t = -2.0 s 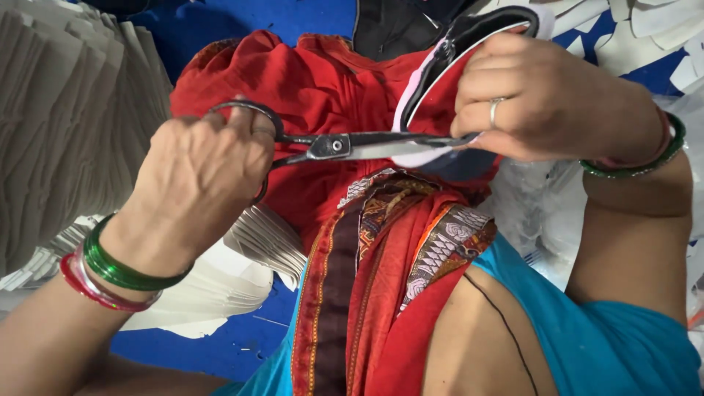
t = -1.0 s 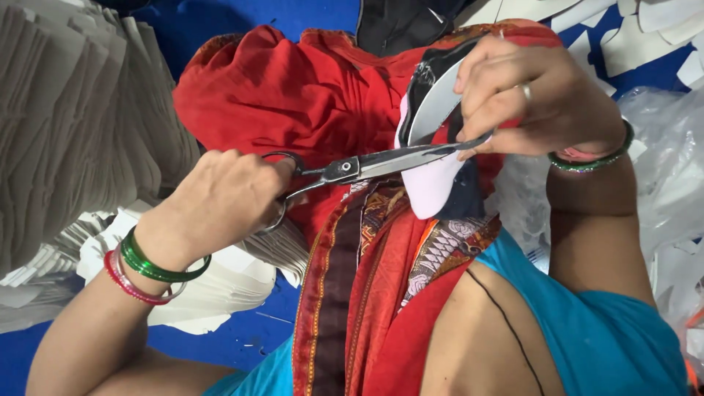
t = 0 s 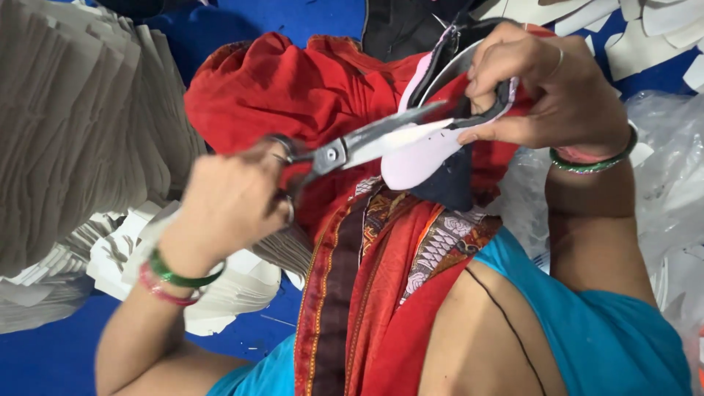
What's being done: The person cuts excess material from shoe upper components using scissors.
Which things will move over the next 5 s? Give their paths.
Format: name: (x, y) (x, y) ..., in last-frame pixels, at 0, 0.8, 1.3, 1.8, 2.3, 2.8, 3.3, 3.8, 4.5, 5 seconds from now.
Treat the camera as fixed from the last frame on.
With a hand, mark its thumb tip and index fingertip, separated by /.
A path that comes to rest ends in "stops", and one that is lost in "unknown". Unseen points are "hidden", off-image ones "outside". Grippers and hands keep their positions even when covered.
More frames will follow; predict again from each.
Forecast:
large metal scissors with black handles: (333, 155) (334, 161) (330, 161) (307, 101) (332, 47) (309, 58) (283, 175) (285, 181) (300, 181) (326, 189)
pink and navy shoe upper: (445, 116) (442, 111) (441, 75) (421, 53) (397, 79) (396, 165) (402, 170) (404, 165) (403, 177) (401, 185)
left hand: (280, 199)/(283, 173) (241, 162)/(240, 167) (279, 204)/(268, 190) (378, 157)/(345, 82) (349, 82)/(338, 30) (382, 145)/(390, 93) (214, 172)/(195, 155) (173, 137)/(159, 193) (192, 139)/(181, 188) (264, 197)/(261, 200)
right hand: (459, 144)/(481, 96) (464, 146)/(482, 136) (449, 123)/(487, 114) (426, 94)/(428, 107) (395, 175)/(441, 87) (416, 156)/(415, 122) (429, 177)/(423, 128) (421, 173)/(421, 125) (425, 186)/(423, 136) (431, 190)/(422, 154)

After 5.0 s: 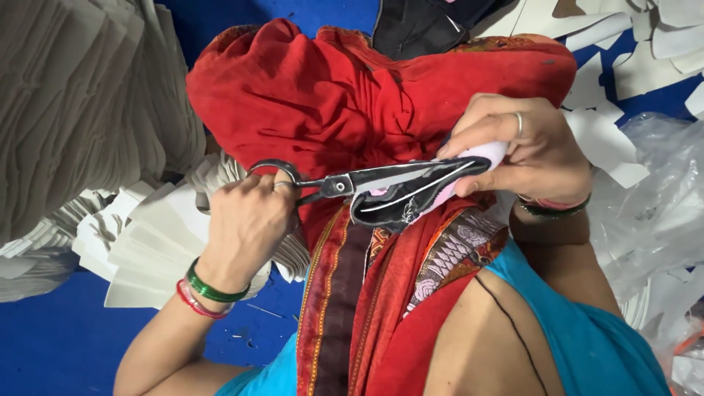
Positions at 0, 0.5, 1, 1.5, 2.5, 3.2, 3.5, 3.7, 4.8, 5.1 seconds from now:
large metal scissors with black handles: (340, 186) (341, 185) (350, 189) (361, 191) (300, 30) (333, 31) (450, 83) (474, 75) (382, 108) (389, 107)
pink and navy shoe upper: (427, 188) (423, 190) (424, 193) (423, 197) (488, 58) (503, 53) (483, 125) (471, 85) (562, 35) (554, 33)
left hand: (276, 191)/(273, 194) (267, 182)/(263, 148) (294, 192)/(292, 187) (323, 196)/(312, 196) (415, 55)/outside (409, 95)/(388, 54) (429, 124)/(415, 98) (416, 101)/(420, 56) (325, 138)/(338, 88) (330, 136)/(341, 89)
right hand: (457, 195)/(452, 158) (452, 199)/(451, 159) (454, 202)/(449, 164) (453, 204)/(449, 167) (474, 134)/(507, 68) (425, 110)/(411, 77) (487, 46)/(472, 21) (515, 27)/(500, 6) (581, 64)/(562, 23) (573, 64)/(565, 21)

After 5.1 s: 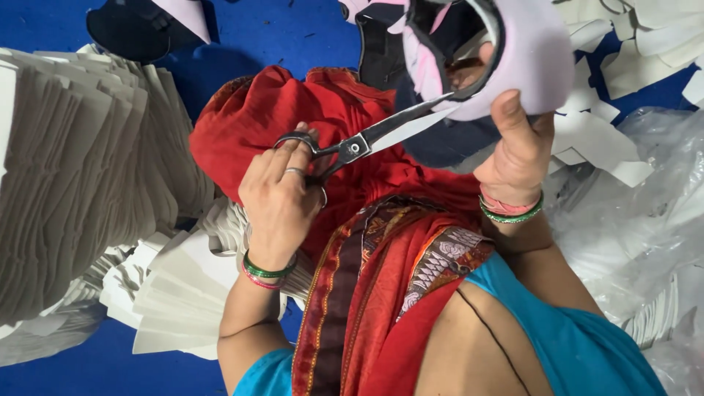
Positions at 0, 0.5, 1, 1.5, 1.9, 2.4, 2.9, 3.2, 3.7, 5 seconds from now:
large metal scissors with black handles: (355, 147) (358, 153) (370, 150) (375, 152) (377, 153) (373, 147) (378, 143) (379, 151) (382, 140) (376, 146)
pink and navy shoe upper: (484, 72) (476, 67) (474, 67) (474, 68) (478, 74) (478, 69) (480, 70) (480, 69) (490, 66) (516, 67)
left hand: (306, 179)/(308, 139) (310, 191)/(310, 149) (326, 191)/(325, 154) (343, 200)/(339, 161) (346, 199)/(342, 160) (352, 189)/(342, 172) (346, 194)/(340, 153) (380, 189)/(352, 189) (365, 184)/(348, 170) (349, 193)/(341, 147)
right hand: (502, 98)/(494, 58) (495, 98)/(498, 55) (488, 111)/(489, 66) (465, 125)/(472, 78) (447, 132)/(463, 84) (429, 123)/(440, 90) (424, 126)/(431, 95) (421, 123)/(427, 93) (429, 114)/(434, 85) (499, 97)/(526, 30)

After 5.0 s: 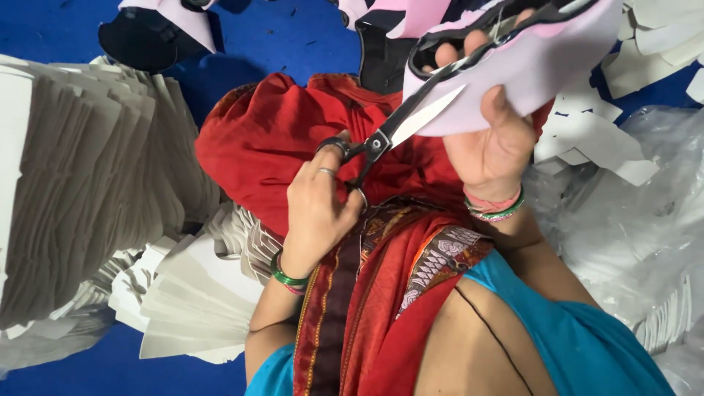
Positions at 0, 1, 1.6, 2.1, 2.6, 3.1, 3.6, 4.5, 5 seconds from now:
large metal scissors with black handles: (377, 144) (366, 153) (369, 167) (337, 165) (355, 171) (367, 187) (343, 185) (354, 171) (361, 169)
pink and navy shoe upper: (512, 64) (497, 85) (497, 84) (493, 91) (499, 86) (487, 95) (491, 91) (487, 90) (480, 98)
left hand: (351, 191)/(344, 144) (358, 203)/(354, 162) (330, 214)/(337, 177) (325, 217)/(332, 179) (311, 222)/(320, 179) (311, 233)/(340, 201) (286, 233)/(316, 195) (308, 220)/(318, 185) (323, 218)/(323, 189)
right hand: (496, 92)/(521, 28) (477, 122)/(503, 59) (461, 141)/(474, 92) (477, 133)/(469, 95) (468, 135)/(468, 94) (461, 152)/(454, 119) (463, 151)/(449, 115) (442, 140)/(440, 89) (434, 134)/(443, 82)

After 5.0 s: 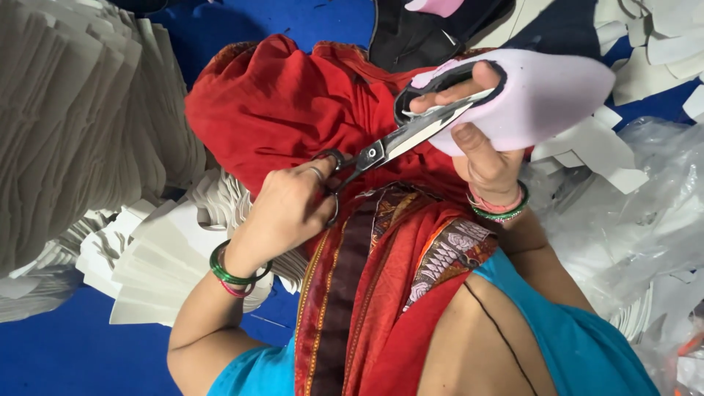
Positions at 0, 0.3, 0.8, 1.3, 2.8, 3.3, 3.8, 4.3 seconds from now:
large metal scissors with black handles: (373, 155) (360, 146) (361, 150) (349, 142) (376, 153) (318, 106) (316, 110) (385, 146)
pink and navy shoe upper: (515, 93) (506, 94) (516, 91) (517, 89) (503, 91) (447, 94) (461, 73) (435, 109)
left hand: (327, 202)/(331, 173) (342, 195)/(348, 163) (307, 197)/(312, 165) (309, 196)/(313, 153) (334, 201)/(338, 170) (348, 166)/(342, 137) (344, 150)/(334, 125) (405, 135)/(382, 109)
right hand: (459, 127)/(478, 73) (475, 114)/(496, 50) (464, 128)/(478, 73) (472, 120)/(492, 71) (451, 121)/(472, 75) (496, 70)/(473, 27) (494, 67)/(469, 56) (454, 99)/(430, 63)

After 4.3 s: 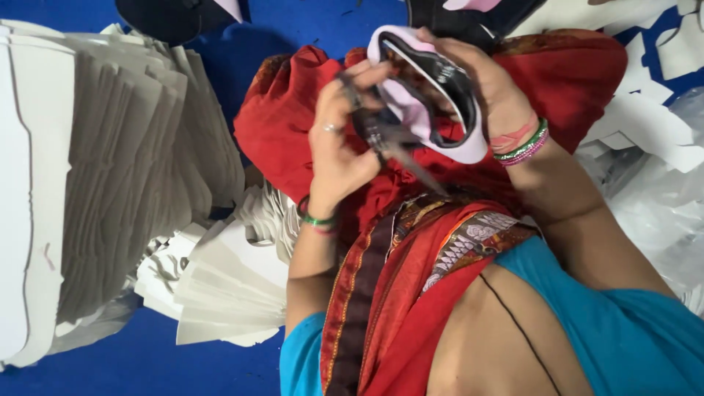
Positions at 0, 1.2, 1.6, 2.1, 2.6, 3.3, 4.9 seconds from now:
large metal scissors with black handles: (380, 136) (338, 120) (359, 158) (361, 165) (336, 154) (361, 152) (255, 133)
pink and navy shoe upper: (429, 93) (485, 82) (493, 99) (484, 103) (490, 90) (467, 96) hidden
left hand: (399, 124)/(370, 100) (353, 153)/(341, 113) (311, 203)/(318, 155) (306, 207)/(320, 166) (299, 202)/(303, 171) (308, 195)/(323, 175) (301, 133)/(283, 122)
right hand: (449, 80)/(423, 48) (513, 62)/(494, 37) (518, 89)/(505, 47) (504, 107)/(489, 78) (509, 81)/(492, 48) (510, 90)/(482, 73) unknown

